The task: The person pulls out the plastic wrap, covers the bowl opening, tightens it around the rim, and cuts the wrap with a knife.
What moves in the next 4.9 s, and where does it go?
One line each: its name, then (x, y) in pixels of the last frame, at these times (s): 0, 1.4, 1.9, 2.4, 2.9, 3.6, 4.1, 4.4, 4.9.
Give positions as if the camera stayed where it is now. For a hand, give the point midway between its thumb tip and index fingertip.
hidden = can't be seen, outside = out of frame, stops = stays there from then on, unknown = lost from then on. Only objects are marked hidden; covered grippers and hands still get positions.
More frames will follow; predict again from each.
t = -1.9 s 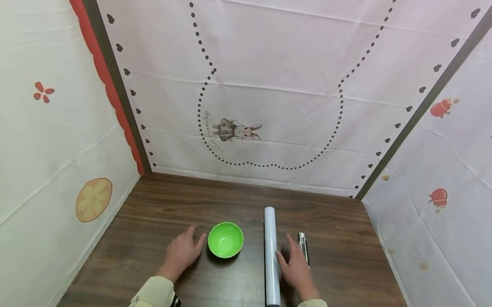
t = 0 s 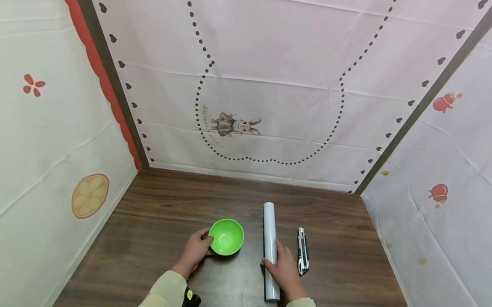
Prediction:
green bowl: (226, 237) (229, 245) (230, 247) (232, 250) (236, 254) (242, 258) stops
roll of plastic wrap: (271, 250) (264, 234) (257, 232) (251, 230) (248, 228) (246, 227) stops
left hand: (204, 232) (206, 240) (206, 242) (209, 243) (213, 245) (220, 248) (221, 248) (221, 248) (219, 240)
right hand: (260, 248) (261, 238) (254, 234) (251, 229) (250, 227) (246, 225) (244, 224) stops

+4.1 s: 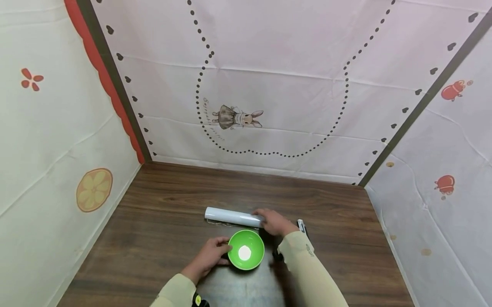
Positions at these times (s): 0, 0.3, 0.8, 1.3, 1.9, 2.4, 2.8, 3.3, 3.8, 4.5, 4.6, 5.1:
left hand: (223, 241) (224, 242) (222, 234) (218, 218) (219, 212) (220, 212) (219, 210) (220, 208) (220, 207) (219, 204) stops
right hand: (246, 217) (246, 215) (247, 214) (247, 211) (249, 208) (249, 208) (247, 208) (249, 207) (252, 215) (256, 213) (257, 213) (260, 215)

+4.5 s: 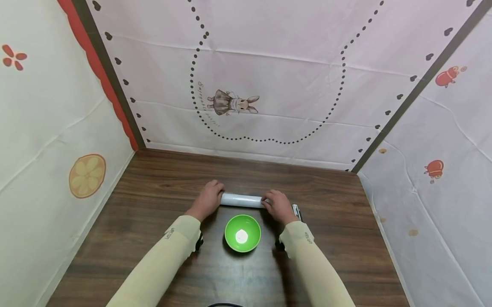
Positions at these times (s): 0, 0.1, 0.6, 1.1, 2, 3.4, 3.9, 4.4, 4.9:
left hand: (215, 191) (215, 191) (215, 190) (214, 190) (213, 189) (204, 188) stops
right hand: (252, 200) (252, 200) (256, 202) (258, 201) (263, 199) (267, 197) stops

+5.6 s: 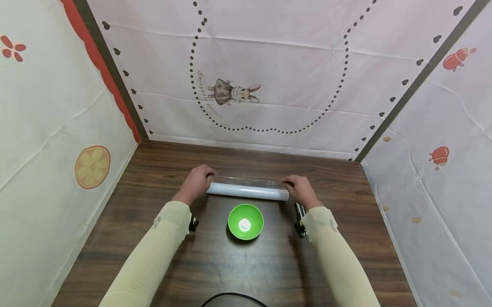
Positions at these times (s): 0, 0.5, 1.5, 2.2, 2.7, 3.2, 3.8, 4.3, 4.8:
left hand: (205, 175) (205, 174) (205, 173) (205, 171) (205, 170) (206, 169) (205, 167) (206, 164) (205, 163)
right hand: (272, 183) (272, 182) (273, 180) (274, 179) (274, 178) (276, 177) (276, 176) stops

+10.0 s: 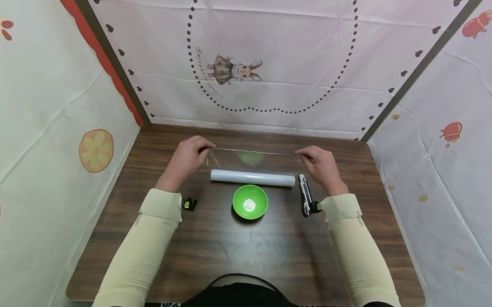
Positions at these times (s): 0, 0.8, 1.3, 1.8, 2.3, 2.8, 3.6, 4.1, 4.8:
left hand: (204, 149) (198, 162) (194, 189) (195, 213) (196, 224) (199, 223) (200, 214) (208, 212) (218, 210)
right hand: (287, 155) (286, 169) (285, 193) (282, 217) (276, 228) (275, 231) (269, 223) (269, 220) (262, 210)

